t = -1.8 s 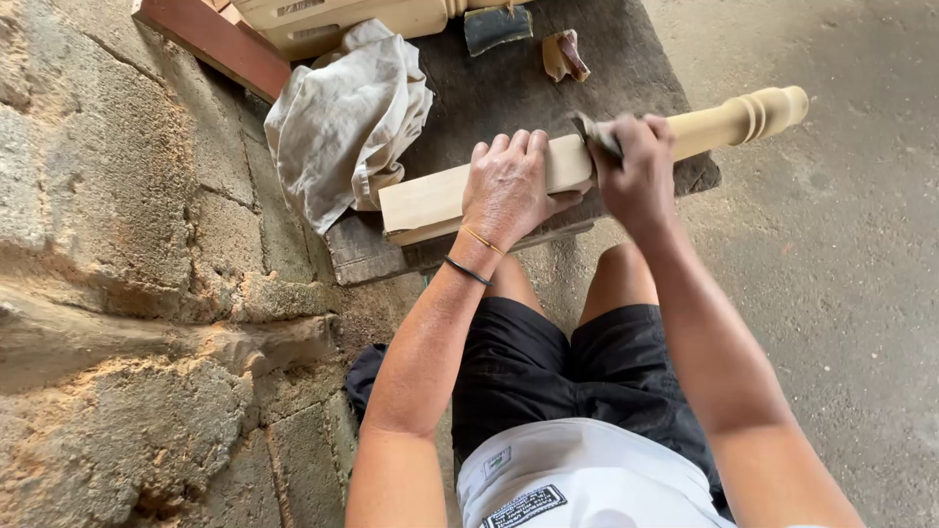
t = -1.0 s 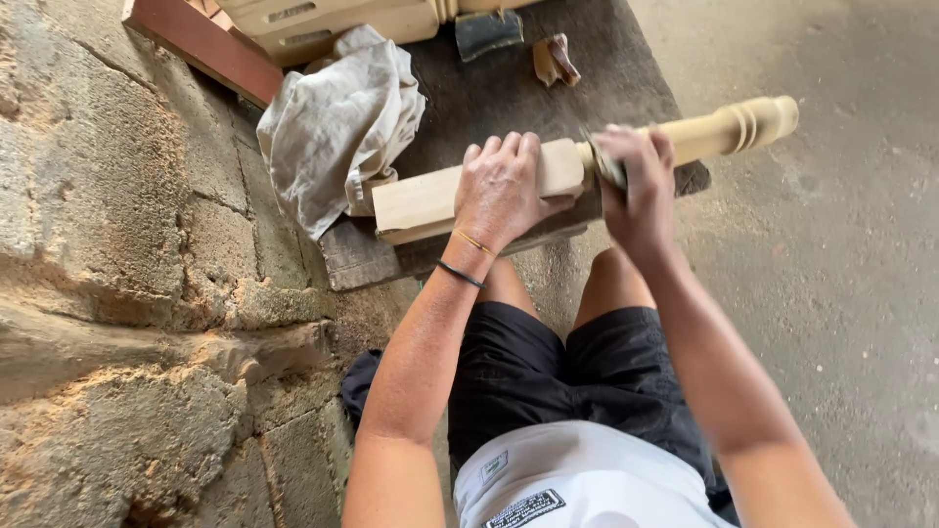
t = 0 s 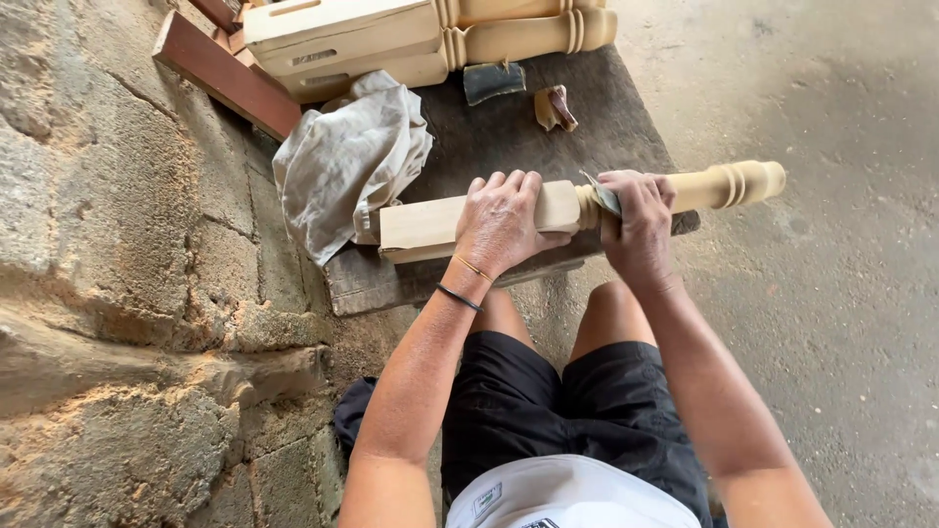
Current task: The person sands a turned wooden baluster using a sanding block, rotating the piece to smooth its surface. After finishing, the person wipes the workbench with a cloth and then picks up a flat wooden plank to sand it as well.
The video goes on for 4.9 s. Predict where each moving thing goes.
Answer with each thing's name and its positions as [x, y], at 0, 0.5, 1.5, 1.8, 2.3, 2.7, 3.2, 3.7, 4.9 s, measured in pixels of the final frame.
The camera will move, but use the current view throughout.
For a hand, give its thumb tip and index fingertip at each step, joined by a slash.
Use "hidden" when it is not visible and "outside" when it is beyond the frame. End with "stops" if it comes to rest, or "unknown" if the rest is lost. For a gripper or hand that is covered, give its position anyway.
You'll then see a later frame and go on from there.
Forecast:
folded dark sandpaper: [605, 198] [606, 193] [651, 157] [599, 178] [621, 175] [602, 188] [642, 174] [669, 170] [708, 169]
right hand: [594, 197]/[603, 193] [608, 196]/[611, 185] [641, 172]/[660, 174] [597, 189]/[611, 185] [607, 168]/[614, 176] [599, 189]/[600, 190] [641, 172]/[636, 165] [677, 174]/[669, 160] [704, 165]/[714, 169]

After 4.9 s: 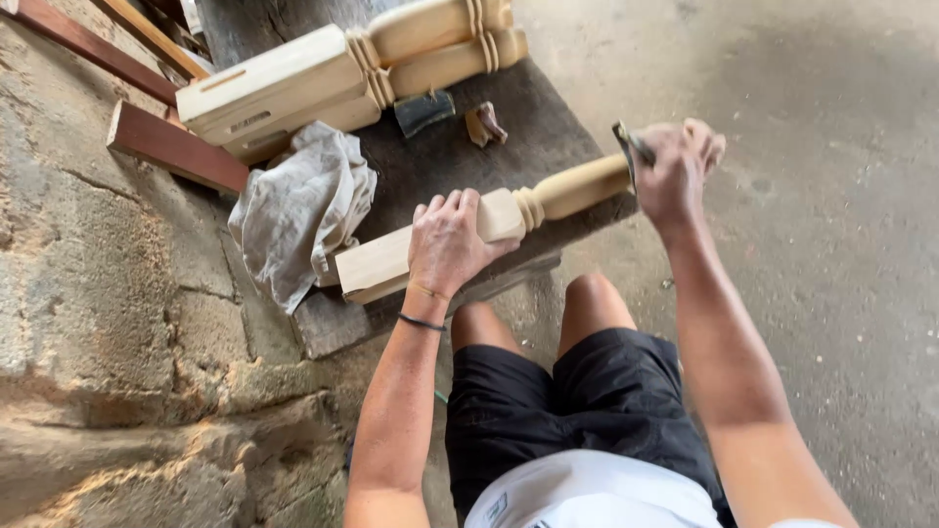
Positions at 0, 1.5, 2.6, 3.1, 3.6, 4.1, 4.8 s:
turned wooden baluster: [522, 210] [525, 212] [507, 225] [475, 239] [480, 235] [478, 232] [473, 230]
folded dark sandpaper: [634, 150] [625, 138] [570, 151] [584, 173] [600, 183] [603, 183] [607, 168]
left hand: [519, 251]/[476, 210] [522, 241]/[476, 209] [509, 263]/[471, 219] [516, 260]/[482, 218] [541, 248]/[506, 210] stops
right hand: [629, 147]/[640, 148] [638, 134]/[639, 159] [585, 181]/[576, 181] [575, 164]/[579, 158] [587, 184]/[590, 176] [590, 176]/[595, 170] [607, 172]/[612, 166]

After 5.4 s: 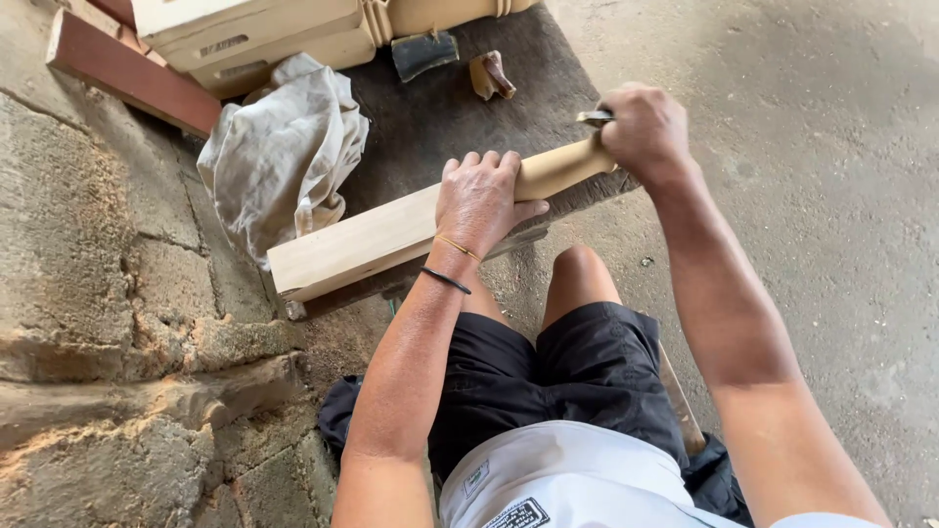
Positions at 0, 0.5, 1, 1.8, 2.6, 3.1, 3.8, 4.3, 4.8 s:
turned wooden baluster: [478, 194] [477, 194] [480, 196] [482, 197] [482, 194] [483, 196] [491, 181] [496, 204] [493, 202]
folded dark sandpaper: [597, 117] [606, 115] [618, 111] [638, 127] [672, 138] [661, 118] [675, 111] stops
left hand: [543, 213]/[512, 172] [546, 216]/[511, 174] [551, 213]/[515, 171] [555, 215]/[519, 171] [555, 213]/[519, 168] [552, 215]/[517, 172] [542, 203]/[537, 141] [569, 230]/[532, 182] [567, 226]/[535, 180]
right hand: [619, 119]/[605, 120] [605, 117]/[612, 121] [612, 122]/[622, 121] [627, 129]/[639, 127] [657, 128]/[659, 124] [657, 119]/[652, 118] [668, 106]/[659, 105] [663, 120]/[657, 122] [663, 107]/[657, 114]

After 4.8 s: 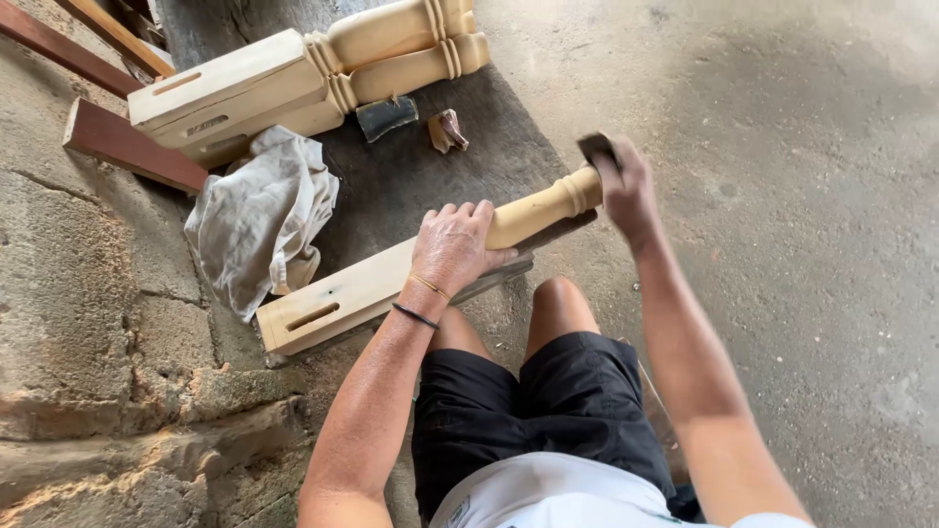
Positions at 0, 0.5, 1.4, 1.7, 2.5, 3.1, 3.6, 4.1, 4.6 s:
turned wooden baluster: [448, 245] [446, 244] [446, 251] [448, 252] [447, 250] [448, 249] [446, 249] [476, 221] [476, 219]
folded dark sandpaper: [597, 150] [599, 170] [596, 192] [573, 158] [570, 167] [555, 167] [550, 167] [579, 140] [558, 150]
left hand: [518, 261]/[485, 221] [518, 260]/[484, 223] [516, 260]/[486, 220] [513, 261]/[486, 221] [512, 262]/[485, 220] [511, 261]/[485, 219] [512, 261]/[485, 218] [540, 234]/[512, 193] [542, 234]/[509, 194]
right hand: [592, 149]/[588, 155] [595, 163]/[586, 161] [576, 180]/[580, 174] [560, 166]/[569, 166] [559, 179]/[575, 180] [549, 182]/[557, 177] [556, 175]/[565, 175] [577, 147]/[594, 150] [577, 149]/[574, 159]

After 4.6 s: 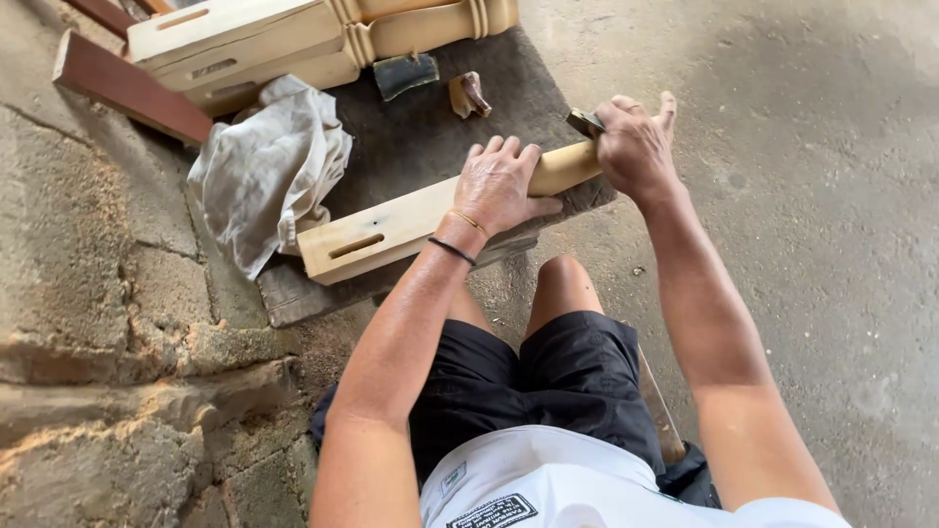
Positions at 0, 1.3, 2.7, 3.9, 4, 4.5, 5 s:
folded dark sandpaper: [585, 123] [596, 154] [583, 143] [588, 134] [546, 152] [505, 185] [505, 185]
left hand: [563, 210]/[531, 165] [488, 234]/[448, 188] [495, 231]/[451, 189] [501, 216]/[455, 180] [503, 217]/[458, 181] [500, 227]/[456, 188] [490, 232]/[458, 194]
right hand: [605, 124]/[600, 134] [617, 168]/[603, 150] [595, 176]/[580, 147] [600, 158]/[582, 132] [557, 177]/[540, 150] [520, 221]/[499, 194] [513, 214]/[502, 188]

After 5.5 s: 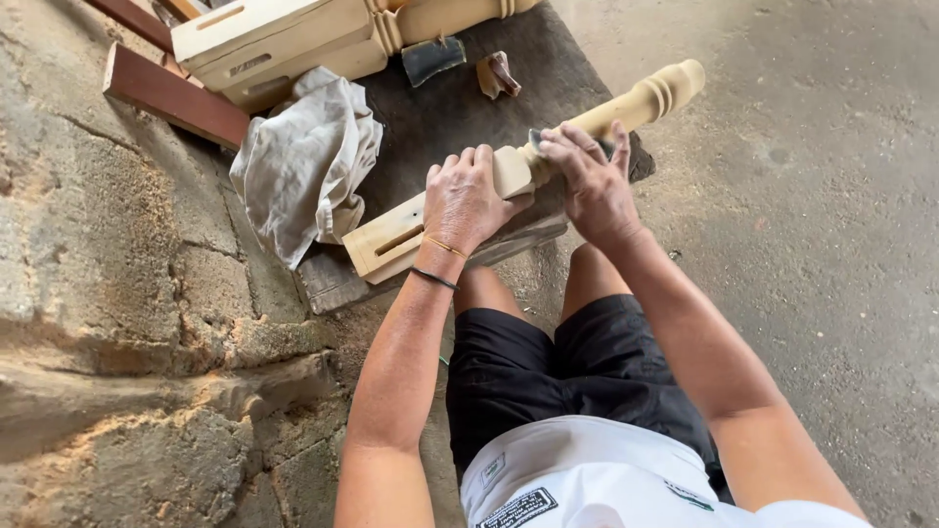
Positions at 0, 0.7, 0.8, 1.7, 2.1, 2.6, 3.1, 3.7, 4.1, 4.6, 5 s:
turned wooden baluster: [524, 169] [528, 169] [527, 167] [531, 169] [529, 162] [520, 134] [520, 135] [528, 158] [531, 160] [533, 162] [514, 151]
folded dark sandpaper: [541, 142] [657, 97] [657, 95] [665, 105] [663, 100] [637, 80] [639, 70] [644, 78] [657, 84] [661, 82] [628, 61]
left hand: [530, 202]/[488, 168] [532, 205]/[492, 166] [530, 205]/[490, 166] [535, 209]/[494, 162] [535, 196]/[490, 156] [539, 152]/[507, 141] [537, 155]/[500, 128] [538, 197]/[499, 139] [534, 200]/[506, 135] [535, 202]/[504, 141] [513, 178]/[488, 132]
right hand: [564, 167]/[543, 148] [648, 124]/[638, 97] [646, 122]/[629, 87] [655, 132]/[658, 95] [652, 129]/[653, 91] [638, 110]/[640, 72] [641, 103]/[642, 67] [645, 103]/[643, 67] [653, 116]/[655, 77] [652, 112]/[643, 72] [638, 73]/[623, 43]

